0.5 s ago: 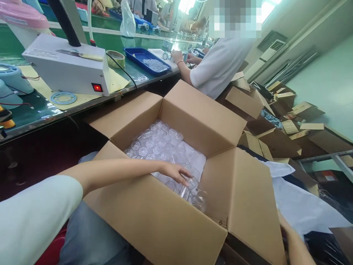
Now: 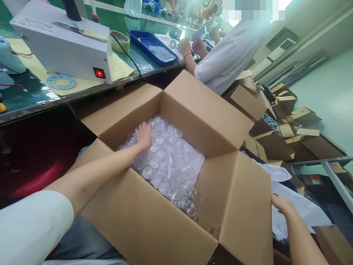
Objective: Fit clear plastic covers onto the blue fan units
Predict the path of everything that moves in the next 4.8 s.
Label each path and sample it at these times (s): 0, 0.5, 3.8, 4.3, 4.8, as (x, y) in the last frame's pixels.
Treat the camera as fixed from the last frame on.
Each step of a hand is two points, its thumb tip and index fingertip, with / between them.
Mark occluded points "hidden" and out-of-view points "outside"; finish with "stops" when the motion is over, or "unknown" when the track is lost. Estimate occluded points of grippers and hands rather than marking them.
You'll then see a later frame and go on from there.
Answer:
bunch of clear plastic covers: (164, 163) (161, 168) (162, 152) (162, 156) (161, 155)
left hand: (148, 141)/(149, 125) (149, 147)/(145, 132) unknown

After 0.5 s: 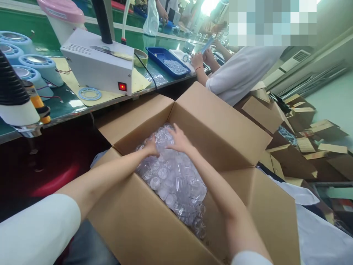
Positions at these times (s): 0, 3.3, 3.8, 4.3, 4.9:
bunch of clear plastic covers: (172, 177) (173, 160) (173, 164) stops
right hand: (167, 147)/(167, 128) (153, 184)/(156, 180) (188, 178)/(191, 176) (197, 157)/(195, 157) (166, 181)/(165, 179)

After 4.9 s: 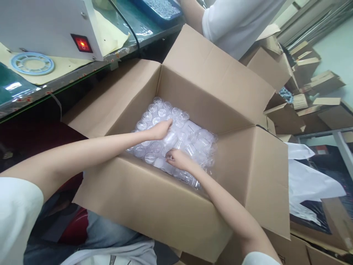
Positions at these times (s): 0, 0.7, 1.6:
left hand: (167, 130)/(171, 129) (160, 131)/(159, 130) (162, 129)/(158, 128)
right hand: (167, 161)/(166, 159) (168, 155)/(164, 155) (164, 142)/(165, 140)

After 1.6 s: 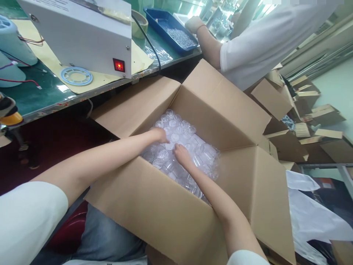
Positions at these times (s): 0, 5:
right hand: (170, 153)/(171, 150) (163, 143)/(166, 141)

